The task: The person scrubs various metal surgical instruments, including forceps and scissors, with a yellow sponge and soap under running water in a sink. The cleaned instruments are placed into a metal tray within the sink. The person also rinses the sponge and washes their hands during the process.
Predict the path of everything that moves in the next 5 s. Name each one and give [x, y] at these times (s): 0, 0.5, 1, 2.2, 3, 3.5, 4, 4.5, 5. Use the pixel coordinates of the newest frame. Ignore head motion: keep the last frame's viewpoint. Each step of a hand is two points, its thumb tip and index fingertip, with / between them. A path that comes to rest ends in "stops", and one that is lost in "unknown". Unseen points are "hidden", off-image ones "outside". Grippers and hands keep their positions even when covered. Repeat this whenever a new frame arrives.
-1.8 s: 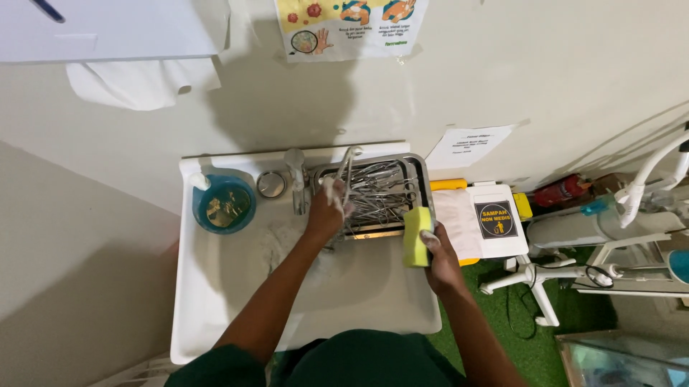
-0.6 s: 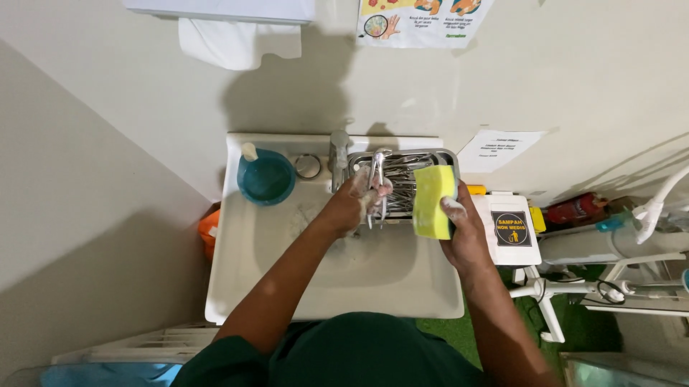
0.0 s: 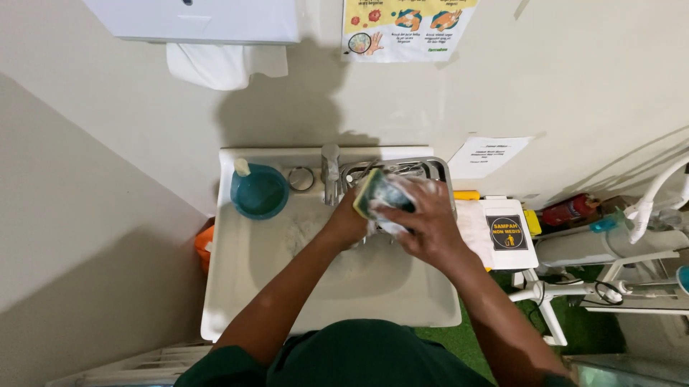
yellow sponge with green scouring side: [382, 196] [383, 182] [413, 161] [419, 180] [365, 189] [374, 163] [387, 179] [348, 176] [375, 171]
steel extraction forceps: [374, 218] [379, 217] [371, 198] [375, 197] [342, 183] [351, 185] [351, 179] [333, 165] [344, 181]
left hand: [382, 208]/[388, 194] [374, 204]/[377, 185] [369, 204]/[360, 182] [371, 211]/[357, 186] [353, 165]/[374, 157] [341, 161]/[390, 159] [322, 157]/[347, 148] [346, 158]/[379, 157] [337, 152]/[357, 151]
right hand: [392, 223]/[382, 204] [399, 203]/[382, 190] [409, 191]/[397, 173] [417, 180]/[411, 168] [366, 207]/[368, 173] [369, 197]/[364, 166] [384, 197]/[388, 164] [362, 198]/[353, 174] [374, 195]/[370, 171]

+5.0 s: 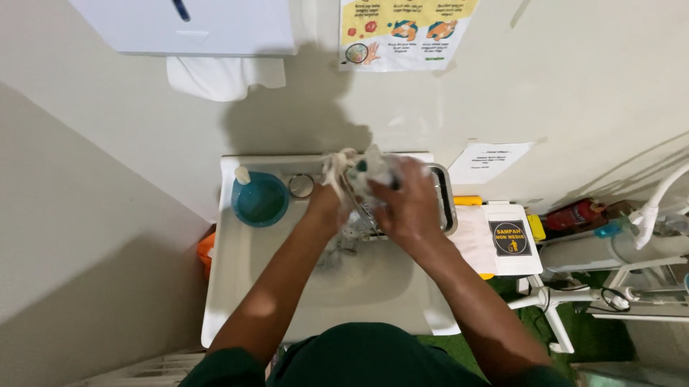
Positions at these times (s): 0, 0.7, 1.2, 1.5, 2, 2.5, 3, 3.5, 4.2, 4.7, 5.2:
yellow sponge with green scouring side: [372, 174] [386, 184] [380, 193] [384, 217] [388, 173] [388, 212] [433, 232] [449, 240] [445, 232] [465, 238] [448, 235]
steel extraction forceps: [342, 185] [344, 177] [348, 187] [339, 185] [366, 220] [333, 213] [308, 261] [302, 255] hidden hidden hidden
left hand: [336, 156]/[355, 156] [338, 167]/[348, 169] [350, 178]/[356, 180] [344, 191]/[343, 176] [381, 218]/[372, 209] [328, 185]/[337, 188] [309, 258]/[307, 265] [313, 262]/[312, 258] [324, 272]/[326, 269] [333, 270]/[333, 268] [331, 272]/[324, 265]
right hand: [371, 198]/[368, 175] [383, 213]/[369, 196] [383, 201]/[380, 172] [389, 218]/[377, 197] [388, 200]/[377, 180] [389, 216]/[391, 190] [439, 235]/[442, 213] [456, 242]/[456, 220] [453, 234]/[453, 215] [469, 240]/[473, 219] [455, 236]/[457, 214]

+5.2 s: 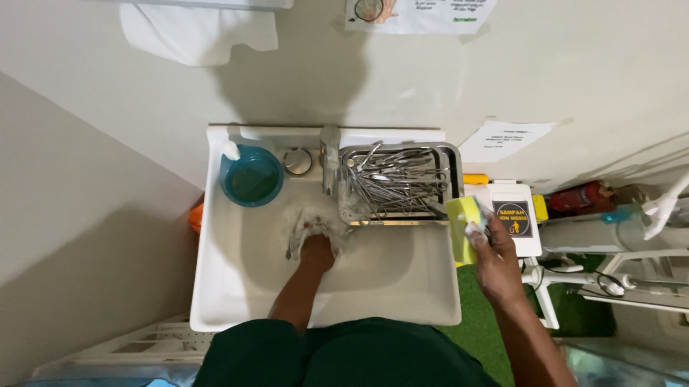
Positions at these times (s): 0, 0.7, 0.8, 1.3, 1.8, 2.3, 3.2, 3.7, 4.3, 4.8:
yellow sponge with green scouring side: [465, 228] [453, 221] [457, 221] [452, 215] [453, 219] [463, 218] [462, 218] [461, 216] [444, 210] [437, 205]
steel forceps with curved handles: hidden hidden hidden [356, 250] [348, 252] [349, 237] stops
left hand: [332, 252]/[324, 244] [319, 244]/[316, 234] [319, 240]/[317, 234] [327, 249]/[331, 246] [342, 245]/[341, 243] [331, 238]/[328, 230] [314, 241]/[302, 229] [296, 243]/[291, 238] [325, 235]/[321, 234] [353, 217]/[345, 206]
right hand: [473, 230]/[476, 206] [459, 226]/[463, 198] [465, 227]/[469, 200] [459, 220]/[460, 194] [461, 223]/[462, 199] [469, 222]/[472, 198] [468, 219]/[470, 196] [467, 218]/[468, 194] [452, 212]/[451, 188] [447, 203]/[444, 185]

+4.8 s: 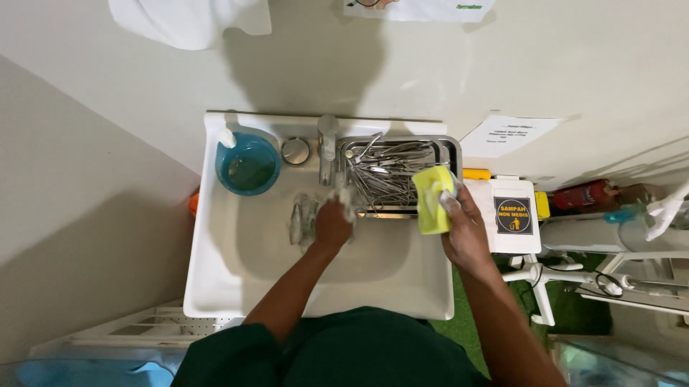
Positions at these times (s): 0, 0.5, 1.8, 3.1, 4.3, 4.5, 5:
yellow sponge with green scouring side: [435, 199] [435, 188] [405, 201] [468, 182] [376, 189] [413, 194] [409, 200]
steel extraction forceps: hidden [350, 182] [364, 201] [379, 205] [344, 135] [342, 139] [365, 146]
left hand: [350, 209]/[343, 198] [365, 187]/[354, 184] [372, 201]/[379, 196] [383, 212]/[384, 207] [341, 152]/[361, 153] [349, 134]/[362, 133] [338, 165]/[373, 148]
right hand: [444, 197]/[442, 179] [445, 184]/[444, 171] [412, 206]/[415, 179] [492, 169]/[452, 147] [390, 211]/[383, 187] [416, 204]/[410, 174] [435, 191]/[404, 171]

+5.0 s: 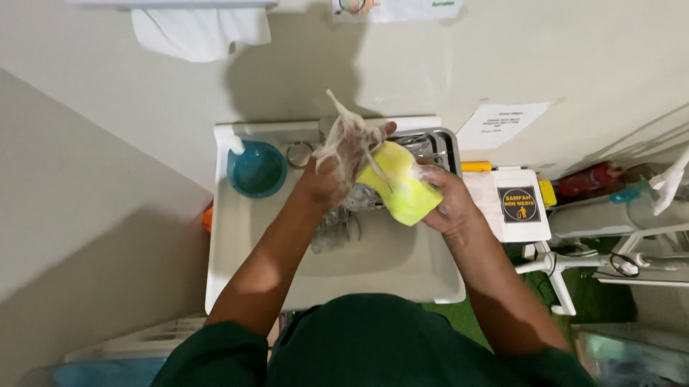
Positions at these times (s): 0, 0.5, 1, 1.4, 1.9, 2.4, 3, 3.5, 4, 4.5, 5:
yellow sponge with green scouring side: [401, 183] [395, 205] [385, 198] [380, 207] [386, 221] [378, 221] [361, 197] [417, 176] [400, 174] [394, 173] [384, 147]
steel extraction forceps: [352, 129] [325, 136] [324, 148] [325, 147] [314, 149] [319, 160] [333, 170] [308, 217] [309, 205] stops
steel ring-handled scissors: hidden hidden hidden hidden hidden hidden hidden hidden hidden [350, 180] [370, 200]
left hand: [329, 147]/[360, 132] [331, 135]/[349, 129] [336, 143]/[353, 142] [339, 146]/[356, 147] [326, 153]/[341, 155] [346, 177]/[352, 169] [358, 190]/[365, 176] [304, 241]/[304, 240] [339, 222]/[331, 210] [359, 198]/[348, 198] [367, 193]/[367, 178]
right hand: [423, 171]/[395, 157] [416, 186]/[380, 178] [406, 189]/[373, 176] [400, 195]/[375, 186] [402, 209]/[378, 200] [390, 207]/[368, 205] [367, 211]/[361, 192] [428, 177]/[433, 161] [414, 172]/[408, 159] [407, 169]/[399, 158] [385, 164]/[375, 155]

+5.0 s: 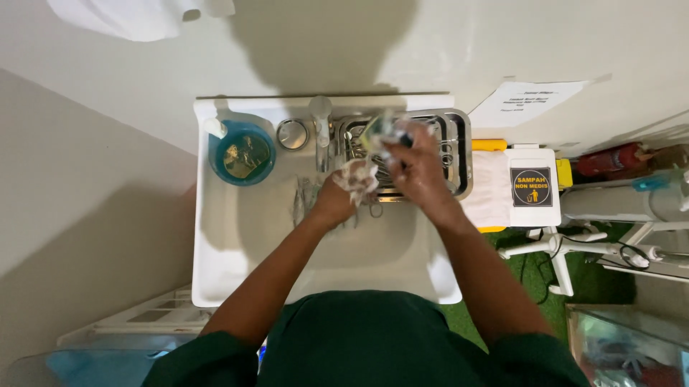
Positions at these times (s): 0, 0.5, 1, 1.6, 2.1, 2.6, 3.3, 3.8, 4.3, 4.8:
yellow sponge with green scouring side: [385, 135] [420, 156] [436, 169] [432, 184] [422, 185] [438, 193] [430, 183] [393, 186] [390, 182] [386, 186]
steel ring-handled scissors: [368, 191] [362, 156] [373, 157] [373, 157] [384, 156] [392, 152] [381, 144] [353, 141] [362, 164] [358, 162]
left hand: [365, 184]/[366, 166] [365, 157]/[364, 141] [380, 167]/[381, 140] [376, 159]/[383, 147] [391, 177]/[400, 159] [381, 196]/[387, 179] [377, 180]/[387, 161] [365, 174]/[372, 153] [364, 175]/[369, 164] [365, 170]/[369, 158]
right hand: [386, 155]/[375, 146] [418, 160]/[426, 132] [443, 174]/[448, 142] [433, 184]/[435, 143] [406, 201]/[409, 163] [417, 196]/[425, 162] [406, 190]/[442, 138] [375, 192]/[391, 159] [385, 195]/[397, 162] [381, 201]/[392, 167]

